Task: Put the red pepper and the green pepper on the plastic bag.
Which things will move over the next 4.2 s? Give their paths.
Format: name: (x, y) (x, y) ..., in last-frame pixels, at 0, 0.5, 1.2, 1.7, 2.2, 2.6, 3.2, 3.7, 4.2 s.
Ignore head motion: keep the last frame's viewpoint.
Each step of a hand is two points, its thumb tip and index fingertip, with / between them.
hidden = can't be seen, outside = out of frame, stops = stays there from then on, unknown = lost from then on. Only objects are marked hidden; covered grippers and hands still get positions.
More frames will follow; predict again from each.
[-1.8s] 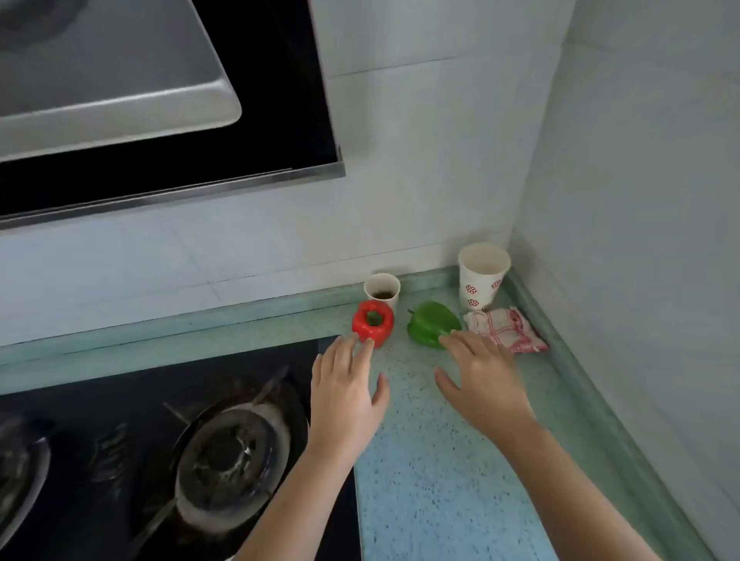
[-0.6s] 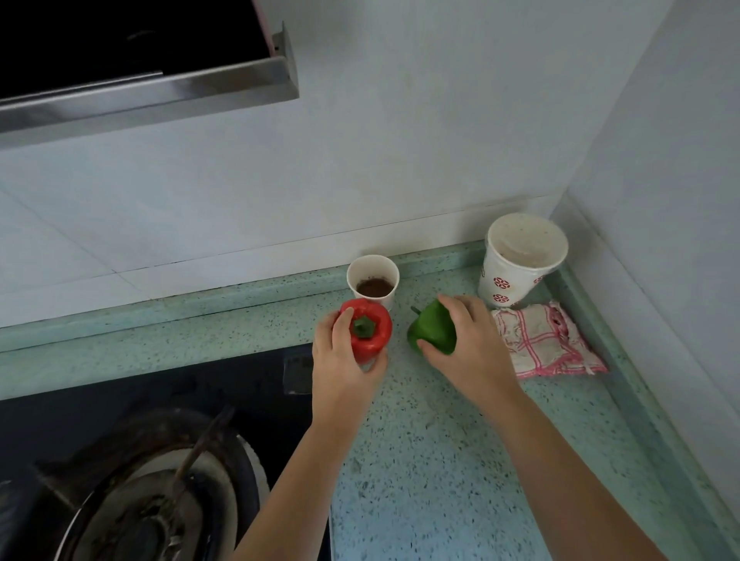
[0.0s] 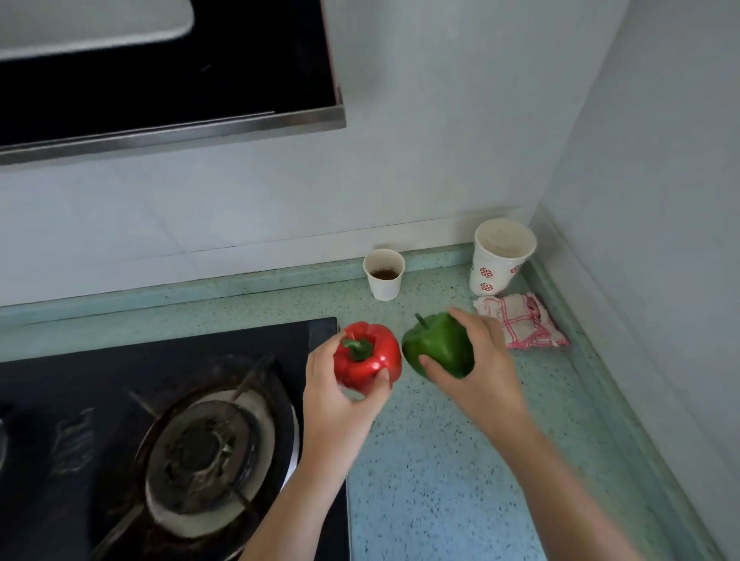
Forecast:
red bell pepper: (368, 356) (278, 520) hidden hidden hidden hidden hidden outside outside
green bell pepper: (438, 345) (407, 469) hidden hidden hidden hidden outside outside outside
left hand: (392, 375)/(354, 329) (314, 531)/(247, 456) unknown
right hand: (420, 360)/(444, 304) (381, 496)/(433, 390) unknown

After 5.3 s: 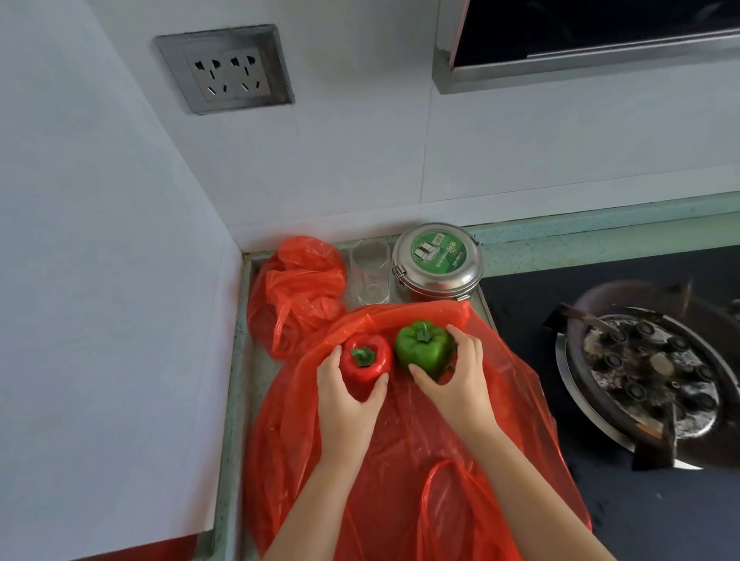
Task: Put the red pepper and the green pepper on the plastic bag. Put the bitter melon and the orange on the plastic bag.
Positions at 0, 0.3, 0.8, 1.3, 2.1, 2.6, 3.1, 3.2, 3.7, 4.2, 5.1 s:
red bell pepper: (367, 360) (367, 361) (372, 366) (377, 374) (377, 374) (377, 374) (377, 374) (377, 374) hidden hidden hidden
green bell pepper: (424, 348) (424, 349) (433, 364) (452, 399) (452, 399) (452, 399) (452, 399) (452, 399) hidden hidden hidden
left hand: (385, 375)/(343, 342) (388, 378)/(344, 344) (387, 388)/(339, 352) (395, 418)/(355, 376) outside/(411, 534) outside unknown
right hand: (410, 367)/(445, 322) (409, 371)/(446, 322) (410, 382)/(450, 328) (427, 405)/(460, 355) outside/(486, 546) outside unknown

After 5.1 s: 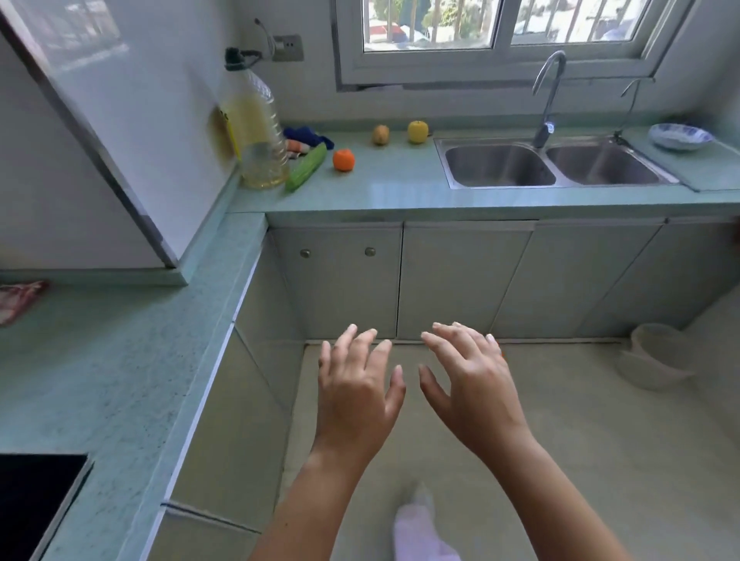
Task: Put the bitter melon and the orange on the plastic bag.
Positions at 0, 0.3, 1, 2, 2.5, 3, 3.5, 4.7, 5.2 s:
green bitter melon: (305, 167) (305, 167) (305, 167) (305, 167) (305, 167) (304, 166) (310, 161) (279, 217) (280, 327)
orange: (343, 160) (343, 160) (343, 160) (343, 160) (341, 159) (339, 163) (336, 156) (288, 174) (260, 267)
left hand: (395, 366)/(384, 346) (431, 237)/(420, 229) (361, 176)/(356, 178) (321, 146)/(315, 148) (318, 170)/(310, 161) (313, 172)/(304, 160) (315, 166)/(303, 158) (285, 214)/(255, 211) (284, 318)/(253, 325)
right hand: (424, 364)/(425, 339) (456, 237)/(458, 226) (380, 168)/(383, 167) (340, 140)/(341, 138) (334, 158)/(336, 148) (331, 161)/(334, 152) (328, 154)/(330, 145) (288, 186)/(267, 166) (271, 284)/(234, 267)

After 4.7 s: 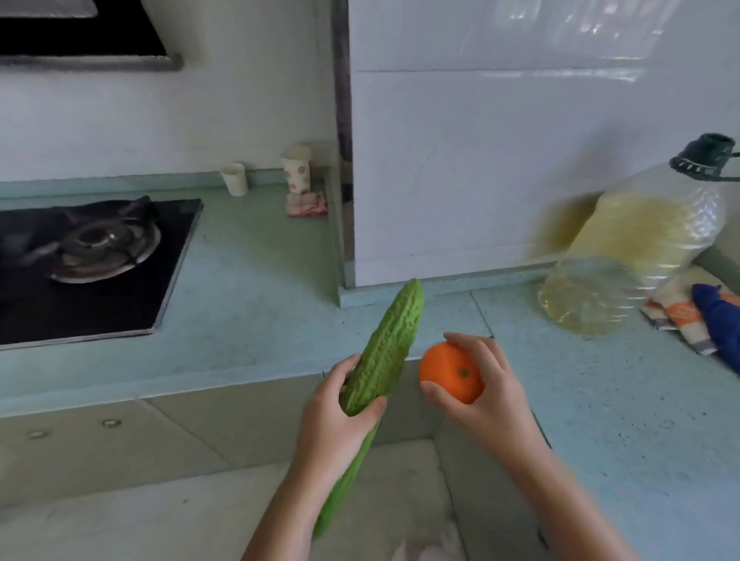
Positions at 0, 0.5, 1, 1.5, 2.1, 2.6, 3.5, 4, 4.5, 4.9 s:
green bitter melon: (369, 391) (95, 494) outside outside outside outside outside outside outside outside
orange: (451, 372) (179, 423) outside outside outside outside outside outside outside outside
left hand: (384, 398)/(365, 351) (121, 492)/(78, 457) outside outside outside outside outside outside outside outside
right hand: (423, 384)/(439, 333) (155, 453)/(143, 395) outside outside outside outside outside outside outside outside

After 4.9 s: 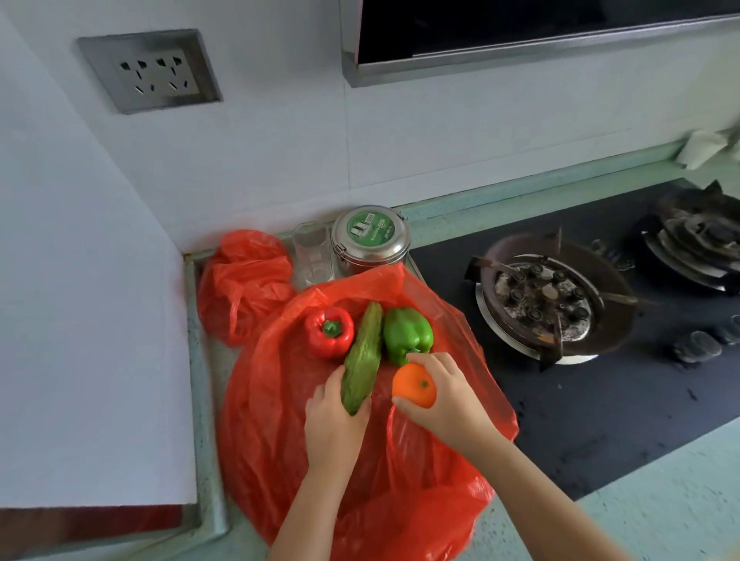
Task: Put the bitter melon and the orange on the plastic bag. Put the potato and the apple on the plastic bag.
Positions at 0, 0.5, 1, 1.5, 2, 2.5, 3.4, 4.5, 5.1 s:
green bitter melon: (358, 379) (355, 377) (356, 380) (350, 395) (350, 395) (350, 395) hidden hidden hidden
orange: (414, 386) (399, 385) (400, 382) (404, 385) (404, 385) (404, 385) hidden hidden hidden
left hand: (369, 398)/(346, 366) (365, 396)/(341, 363) (366, 399)/(341, 365) (392, 411)/(378, 381) (547, 465)/(532, 423) outside outside outside outside
right hand: (391, 398)/(403, 351) (376, 393)/(399, 353) (378, 391)/(403, 347) (425, 408)/(439, 376) (588, 478)/(594, 444) outside unknown

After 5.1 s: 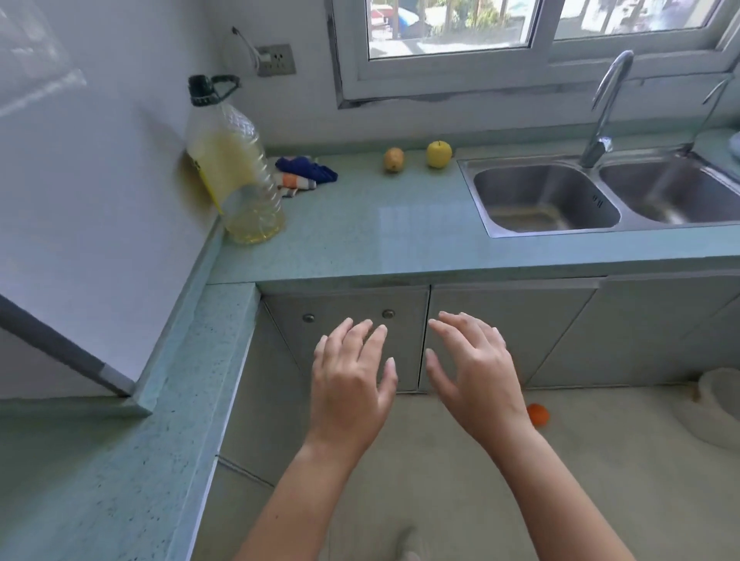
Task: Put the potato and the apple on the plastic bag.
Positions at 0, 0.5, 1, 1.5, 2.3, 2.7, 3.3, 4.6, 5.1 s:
potato: (393, 160) (393, 160) (393, 160) (393, 160) (393, 160) (395, 159) (394, 163) (374, 139) (365, 163)
yellow apple: (438, 154) (438, 154) (438, 154) (438, 154) (438, 154) (436, 155) (435, 152) (412, 128) (407, 144)
left hand: (387, 357)/(379, 329) (412, 260)/(404, 248) (392, 170)/(390, 167) (391, 154)/(387, 149) (401, 154)/(393, 146) (405, 159)/(396, 148) (404, 164)/(395, 152) (386, 144)/(374, 119) (379, 163)/(359, 139)
right hand: (432, 349)/(432, 326) (448, 248)/(450, 238) (425, 152)/(431, 149) (425, 142)/(432, 144) (435, 148)/(445, 136) (428, 156)/(440, 142) (424, 155)/(438, 139) (396, 133)/(415, 108) (393, 157)/(400, 121)

